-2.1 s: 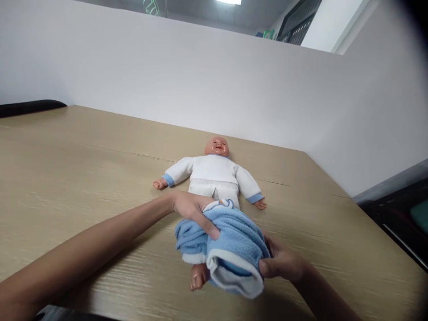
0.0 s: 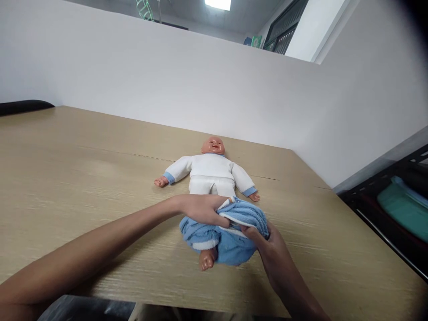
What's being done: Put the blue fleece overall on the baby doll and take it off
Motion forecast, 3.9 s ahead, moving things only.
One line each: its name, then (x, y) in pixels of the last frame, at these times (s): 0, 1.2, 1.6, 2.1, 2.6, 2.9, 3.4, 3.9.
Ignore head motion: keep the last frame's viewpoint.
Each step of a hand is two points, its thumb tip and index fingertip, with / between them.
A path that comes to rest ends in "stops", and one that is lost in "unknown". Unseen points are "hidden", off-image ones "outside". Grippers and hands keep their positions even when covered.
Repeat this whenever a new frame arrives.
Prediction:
blue fleece overall: (226, 234) (216, 251) (218, 251) (221, 237) (219, 227) (219, 227) (216, 218) (214, 223)
left hand: (227, 227)/(233, 221) (226, 243)/(231, 217) (228, 238)/(234, 213) (229, 233)/(237, 212) (227, 239)/(217, 223) (213, 241)/(220, 210) (198, 198)/(197, 198) (192, 195)/(193, 198)
right hand: (241, 220)/(239, 216) (238, 257)/(239, 240) (244, 257)/(233, 247) (246, 238)/(255, 225) (245, 235)/(242, 216) (245, 228)/(244, 220) (236, 193)/(231, 198) (236, 196)/(230, 196)

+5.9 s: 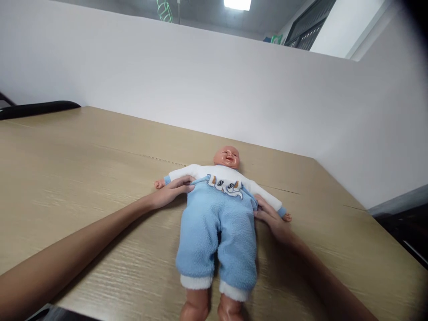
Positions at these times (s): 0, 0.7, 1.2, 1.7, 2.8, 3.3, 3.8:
left hand: (196, 187)/(197, 190) (201, 182)/(204, 182) (200, 183)/(197, 188) (197, 187)/(195, 189) (195, 174)/(194, 180) (193, 176)/(193, 179) (193, 178)/(193, 177)

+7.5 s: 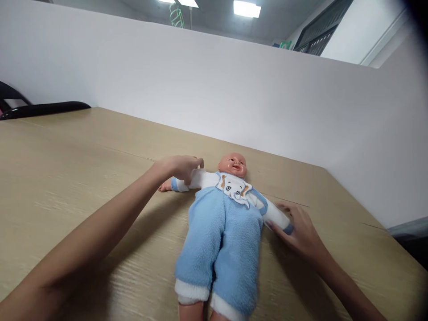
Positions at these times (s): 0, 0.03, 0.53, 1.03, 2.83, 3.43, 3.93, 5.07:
blue fleece overall: (223, 241) (223, 241) (219, 239) (219, 243) (217, 248) (216, 245) (219, 237) (221, 239)
left hand: (192, 182)/(203, 170) (193, 181)/(204, 170) (268, 199)/(265, 198) (270, 198)/(268, 197) (250, 182)/(253, 180) (253, 183)/(249, 179) (203, 191)/(201, 197) (253, 197)/(253, 188)
right hand: (269, 221)/(274, 207) (272, 226)/(278, 210) (289, 216)/(292, 207) (263, 200)/(256, 197) (260, 200)/(259, 191) (286, 222)/(287, 210) (251, 207)/(251, 214) (281, 222)/(282, 207)

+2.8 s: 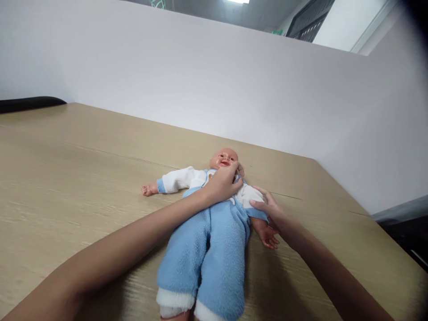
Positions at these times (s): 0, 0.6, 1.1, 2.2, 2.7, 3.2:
blue fleece overall: (209, 248) (207, 245) (210, 237) (212, 239) (208, 240) (205, 244)
left hand: (240, 179)/(243, 176) (244, 180)/(240, 176) (190, 192)/(189, 197) (243, 196)/(243, 186) (254, 206)/(257, 191) (247, 190)/(247, 176)
right hand: (251, 197)/(250, 187) (277, 218)/(279, 205) (241, 206)/(242, 212) (273, 217)/(274, 202) (274, 223)/(292, 206) (258, 223)/(256, 209)

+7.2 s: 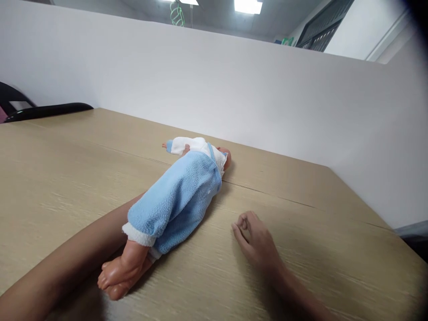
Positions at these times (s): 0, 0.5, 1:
right hand: (237, 225)/(241, 228) (257, 237)/(271, 250) (261, 244)/(272, 250)

